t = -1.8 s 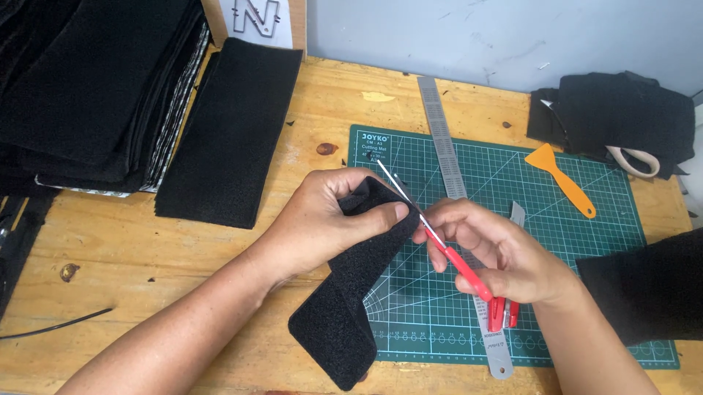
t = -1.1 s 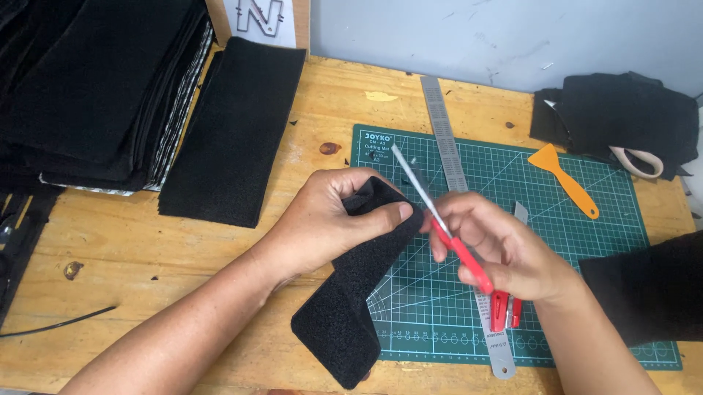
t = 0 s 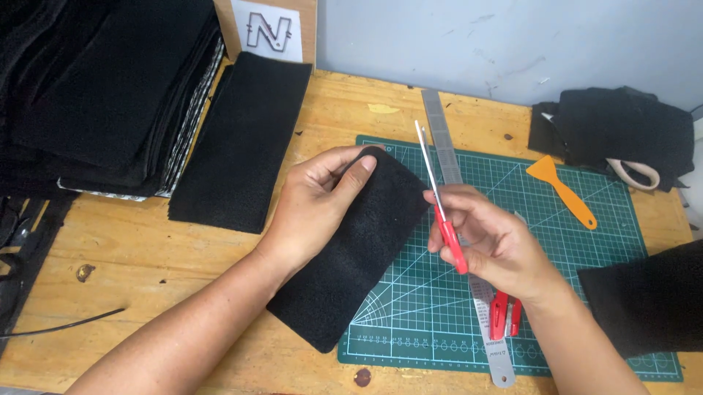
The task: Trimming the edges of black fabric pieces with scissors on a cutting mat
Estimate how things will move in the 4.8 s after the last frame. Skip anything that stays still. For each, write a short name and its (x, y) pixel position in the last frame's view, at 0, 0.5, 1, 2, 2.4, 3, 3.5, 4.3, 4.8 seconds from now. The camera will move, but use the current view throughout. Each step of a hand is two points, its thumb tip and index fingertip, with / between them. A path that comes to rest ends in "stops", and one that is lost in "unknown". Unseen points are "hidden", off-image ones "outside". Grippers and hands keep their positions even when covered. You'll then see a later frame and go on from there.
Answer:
red-handled scissors: (440, 210) (429, 221) (474, 194) (482, 205) (470, 210) (463, 194) (448, 228) (427, 235) (424, 235)
black fabric strip with rounded corners: (351, 252) (348, 254) (349, 249) (375, 294) (384, 294) (383, 277) (388, 282) stops
left hand: (369, 160)/(381, 149) (370, 163)/(377, 159) (360, 155)/(364, 151) (413, 236)/(413, 204) (397, 211)/(406, 202) (389, 194)/(386, 187) (405, 208)/(396, 210) (402, 208)/(391, 214) (401, 209)/(396, 209)
right hand: (444, 257)/(434, 201) (437, 268)/(425, 212) (462, 234)/(462, 176) (436, 222)/(440, 221) (426, 229)/(432, 232) (461, 221)/(430, 183) (447, 277)/(433, 220) (439, 286)/(416, 233) (437, 287)/(416, 234)

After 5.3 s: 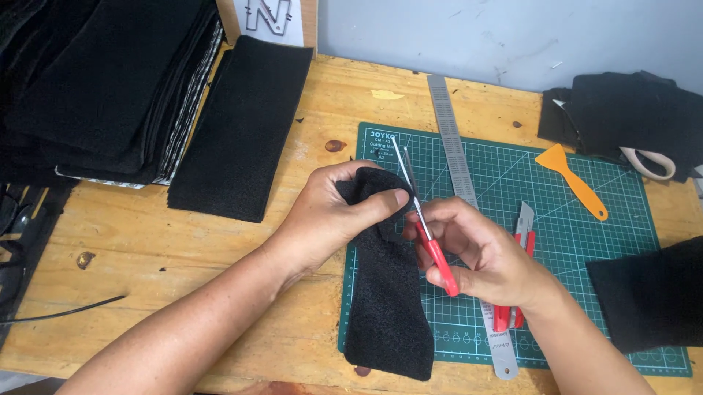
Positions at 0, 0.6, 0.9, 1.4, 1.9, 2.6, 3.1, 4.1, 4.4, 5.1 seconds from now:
right hand: (431, 277)/(419, 225) (446, 272)/(420, 222) (438, 276)/(419, 228) (428, 273)/(426, 221) (433, 279)/(420, 222) (434, 278)/(421, 225) (427, 266)/(425, 219) (426, 266)/(427, 213) (428, 265)/(425, 215) (441, 279)/(421, 224)

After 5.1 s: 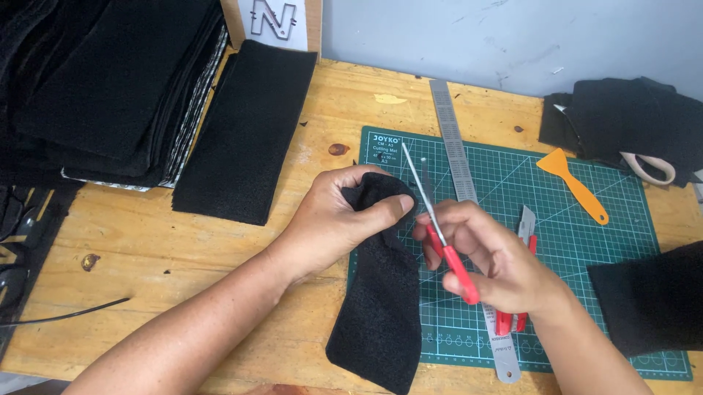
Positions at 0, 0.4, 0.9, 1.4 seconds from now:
left hand: (408, 201)/(404, 202) (410, 202)/(405, 203) (410, 200)/(403, 204) (408, 196)/(388, 207)

